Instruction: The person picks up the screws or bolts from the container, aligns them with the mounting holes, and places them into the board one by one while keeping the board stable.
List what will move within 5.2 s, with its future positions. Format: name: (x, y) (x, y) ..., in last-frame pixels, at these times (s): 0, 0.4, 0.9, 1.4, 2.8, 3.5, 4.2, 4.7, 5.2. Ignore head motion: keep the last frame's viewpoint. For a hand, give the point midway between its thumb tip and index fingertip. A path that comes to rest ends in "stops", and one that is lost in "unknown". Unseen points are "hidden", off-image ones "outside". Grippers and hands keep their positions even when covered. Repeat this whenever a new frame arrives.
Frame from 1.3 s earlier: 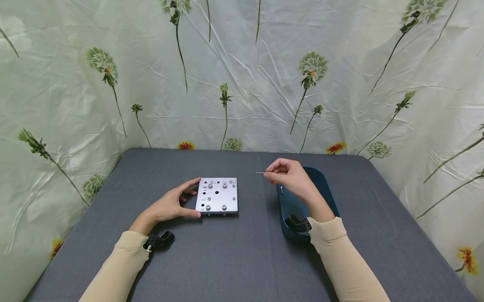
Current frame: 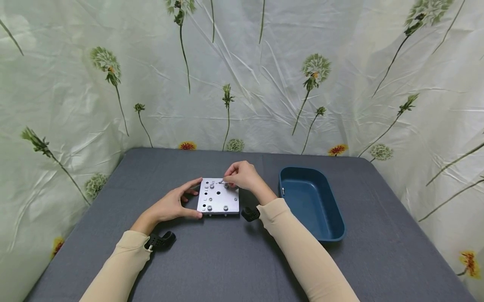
right hand: (222, 180) (220, 180) (218, 181) (216, 181) (230, 176) (247, 173) (269, 173) (282, 177) (283, 187)

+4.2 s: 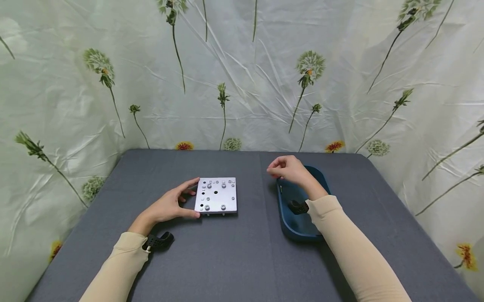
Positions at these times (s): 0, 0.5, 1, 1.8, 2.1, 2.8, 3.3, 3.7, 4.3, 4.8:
right hand: (266, 171) (279, 175) (280, 185) (283, 191) (282, 192) (281, 196) (284, 193) stops

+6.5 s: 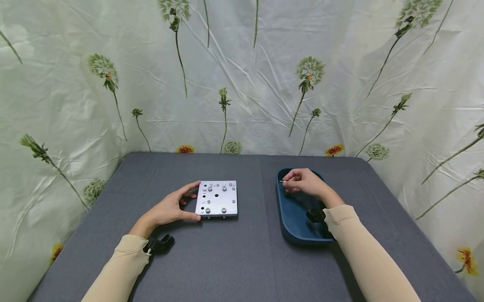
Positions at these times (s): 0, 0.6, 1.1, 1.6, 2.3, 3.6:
short silver screw: (282, 181) (278, 174) (259, 172) (238, 176) (223, 188) (216, 195)
right hand: (282, 185) (277, 177) (258, 174) (237, 178) (221, 190) (213, 195)

